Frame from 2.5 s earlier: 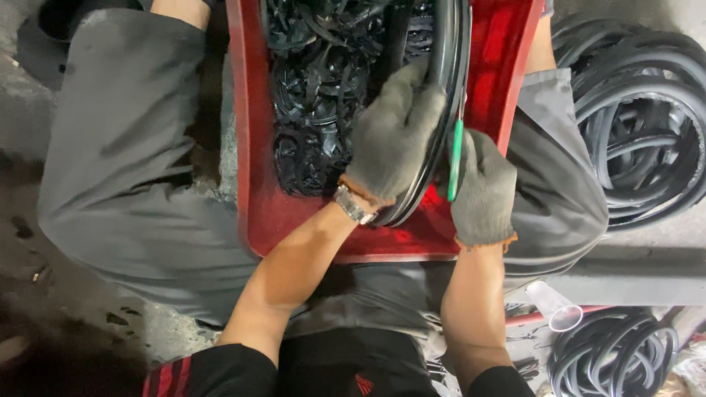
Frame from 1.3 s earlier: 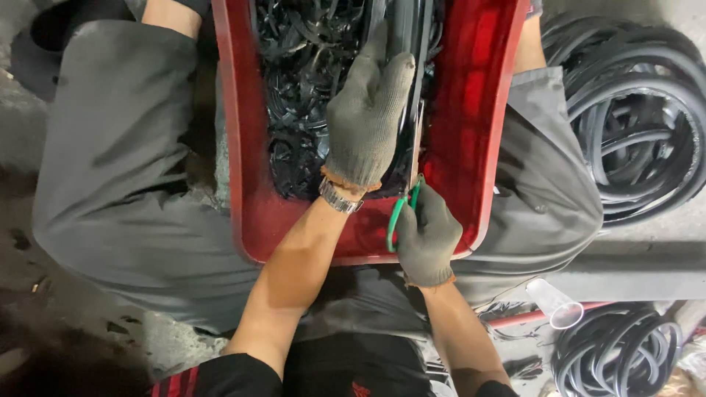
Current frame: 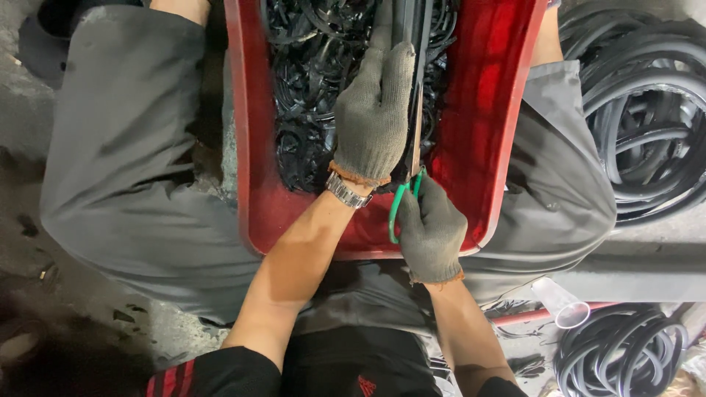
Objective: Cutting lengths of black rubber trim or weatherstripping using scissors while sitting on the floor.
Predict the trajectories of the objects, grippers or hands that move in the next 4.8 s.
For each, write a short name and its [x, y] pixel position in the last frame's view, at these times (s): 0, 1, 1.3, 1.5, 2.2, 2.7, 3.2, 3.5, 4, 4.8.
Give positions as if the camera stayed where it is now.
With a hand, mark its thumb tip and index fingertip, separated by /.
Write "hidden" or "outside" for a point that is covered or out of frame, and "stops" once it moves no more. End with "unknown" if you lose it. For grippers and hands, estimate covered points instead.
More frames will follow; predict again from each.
green-handled scissors: [411, 176] [463, 127] [431, 160] [424, 183] [403, 195] [405, 188] [442, 154] [447, 157] [413, 194] [408, 183]
black rubber trim ring: [406, 66] [448, 81] [417, 78] [409, 79] [391, 69] [396, 67] [430, 72] [426, 77] [415, 70] [397, 63]
left hand: [403, 59]/[386, 11] [446, 101]/[436, 50] [416, 86]/[403, 22] [406, 80]/[386, 26] [387, 57]/[366, 13] [393, 58]/[371, 15] [430, 79]/[406, 29] [420, 85]/[400, 33] [411, 73]/[392, 17] [394, 61]/[369, 14]
right hand: [406, 189]/[414, 178] [466, 147]/[461, 138] [434, 181]/[426, 172] [422, 202]/[418, 190] [399, 212]/[412, 194] [399, 205]/[408, 191] [433, 173]/[435, 165] [442, 178]/[437, 166] [408, 213]/[407, 199] [401, 201]/[403, 194]

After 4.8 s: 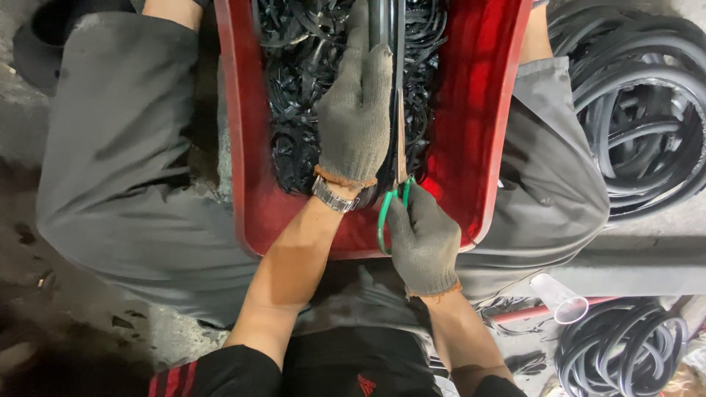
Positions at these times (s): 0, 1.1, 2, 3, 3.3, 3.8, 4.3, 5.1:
green-handled scissors: [400, 181] [426, 148] [442, 153] [423, 162] [419, 164] [415, 160] [417, 155] [430, 123]
black rubber trim ring: [386, 60] [405, 70] [413, 75] [418, 13] [411, 15] [403, 17] [404, 15] [414, 20]
left hand: [382, 58]/[356, 12] [401, 77]/[373, 18] outside/[424, 25] [420, 8]/outside [410, 4]/outside [405, 13]/outside [404, 8]/outside [412, 20]/outside
right hand: [394, 199]/[396, 191] [425, 167]/[427, 159] [449, 174]/[440, 170] [416, 181]/[431, 162] [414, 183]/[429, 160] [406, 177]/[419, 157] [411, 172]/[421, 155] [424, 146]/[428, 134]

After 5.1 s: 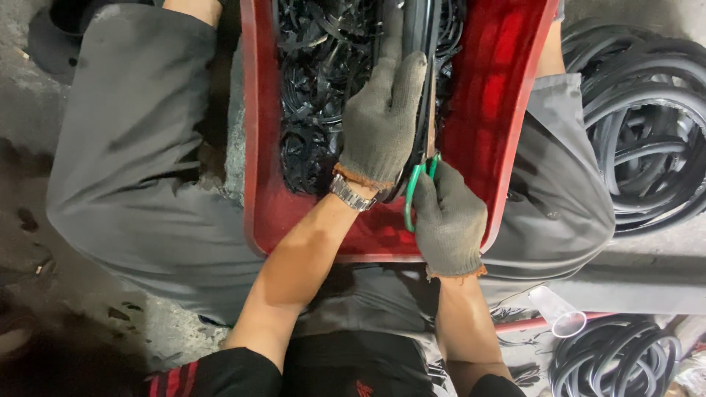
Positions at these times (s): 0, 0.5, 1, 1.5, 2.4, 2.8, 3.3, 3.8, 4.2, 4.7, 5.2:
green-handled scissors: [429, 156] [428, 151] [432, 146] [438, 136] [456, 86] [427, 167] [432, 201] [418, 202] [412, 197] [413, 187] [444, 176]
black rubber trim ring: [417, 64] [415, 65] [417, 68] [421, 71] [428, 80] [420, 96] [444, 94] [420, 70] [415, 68] [411, 71] [416, 78]
left hand: [416, 65]/[409, 34] [417, 66]/[406, 29] [413, 70]/[401, 36] [418, 75]/[398, 30] [431, 96]/[406, 47] [400, 67]/[406, 47] [435, 101]/[447, 75] [417, 61]/[397, 16] [409, 64]/[393, 24] [404, 66]/[397, 30] [407, 71]/[397, 35]
right hand: [423, 176]/[426, 165] [423, 171]/[429, 159] [426, 166]/[433, 154] [433, 156]/[436, 150] [453, 117]/[447, 113] [424, 189]/[418, 178] [430, 221]/[423, 208] [414, 219]/[421, 202] [405, 211]/[425, 193] [406, 201]/[415, 183] [445, 198]/[425, 199]

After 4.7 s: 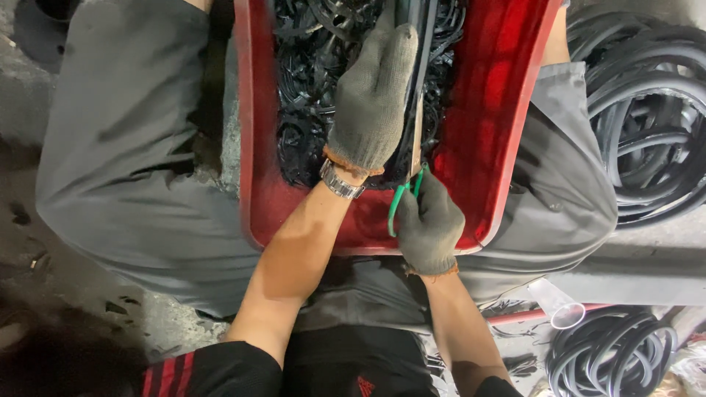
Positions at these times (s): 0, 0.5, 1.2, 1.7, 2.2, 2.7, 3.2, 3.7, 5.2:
green-handled scissors: [414, 174] [445, 163] [409, 187] [404, 188] [406, 183] [438, 160] [407, 191] [407, 186] [427, 151]
black rubber trim ring: [409, 51] [415, 58] [405, 57] [400, 56] [401, 57] [422, 66] [404, 62] [403, 61] [413, 66]
left hand: [402, 46]/[394, 5] [406, 51]/[394, 12] [394, 51]/[388, 13] [393, 51]/[386, 15] [395, 48]/[388, 14] [415, 70]/[407, 35] [395, 63]/[393, 34] [393, 57]/[386, 24] [407, 68]/[394, 28]
right hand: [406, 189]/[415, 170] [446, 186]/[426, 187] [404, 203]/[415, 183] [398, 203]/[409, 184] [399, 199]/[408, 181] [435, 185]/[428, 173] [402, 208]/[415, 190] [400, 204]/[410, 188] [420, 172]/[425, 161]

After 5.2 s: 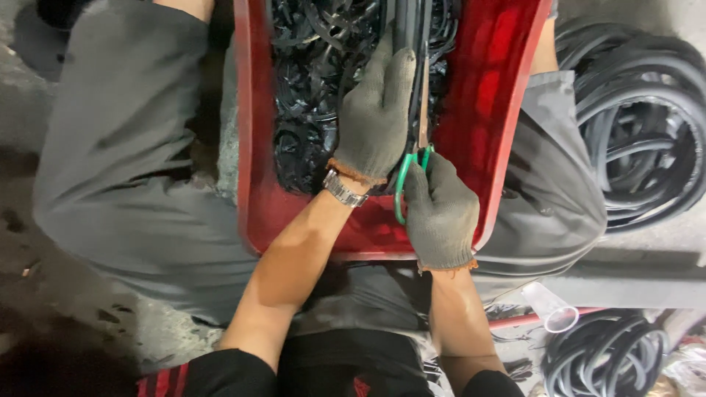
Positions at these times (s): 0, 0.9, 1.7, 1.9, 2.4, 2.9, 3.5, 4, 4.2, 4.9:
green-handled scissors: [421, 146] [425, 124] [448, 88] [480, 58] [434, 152] [419, 185] [407, 196] [406, 190] [411, 186] [429, 161]
black rubber trim ring: [407, 60] [400, 57] [426, 59] [447, 65] [403, 80] [411, 79] [402, 78] [400, 80] [406, 80] [416, 88]
left hand: [401, 61]/[389, 22] [398, 58]/[391, 17] [430, 82]/[418, 47] [446, 99]/[437, 68] [404, 76]/[403, 46] [414, 80]/[389, 33] [404, 78]/[379, 26] [397, 79]/[373, 28] [403, 79]/[378, 28] [418, 97]/[394, 48]
right hand: [414, 166]/[419, 156] [420, 144]/[426, 138] [445, 108]/[453, 108] [480, 84]/[478, 86] [443, 167]/[420, 168] [417, 204]/[413, 194] [401, 212]/[412, 204] [399, 207]/[406, 201] [404, 203]/[408, 201] [427, 178]/[430, 174]

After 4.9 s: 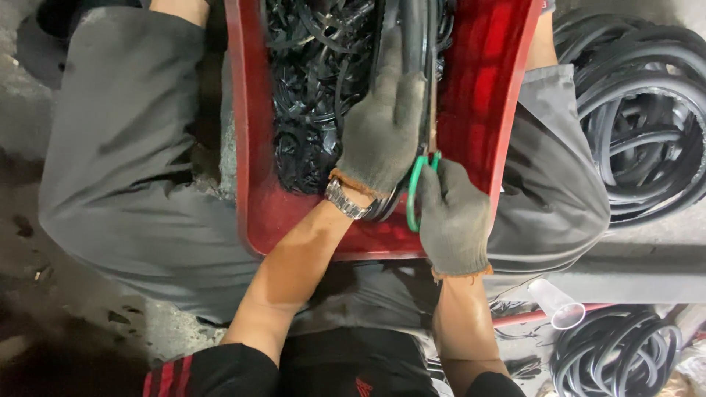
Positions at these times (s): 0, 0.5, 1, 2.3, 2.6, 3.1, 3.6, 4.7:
green-handled scissors: [430, 150] [448, 143] [432, 185] [415, 177] [420, 166] [427, 153] [434, 136] [437, 168]
black rubber trim ring: [415, 75] [431, 86] [433, 64] [407, 62] [409, 61] [413, 63] [416, 65] [431, 70]
left hand: [417, 83]/[392, 33] [419, 65]/[415, 47] [430, 50]/[436, 36] [408, 61]/[385, 14] [411, 62]/[388, 9] [415, 68]/[397, 30] [422, 77]/[404, 37] [429, 58]/[434, 41]
right hand: [428, 168]/[432, 164] [449, 162]/[443, 157] [427, 203]/[423, 190] [408, 192]/[419, 178] [414, 186]/[421, 175] [421, 173]/[427, 169] [434, 157]/[436, 153] [439, 188]/[430, 182]

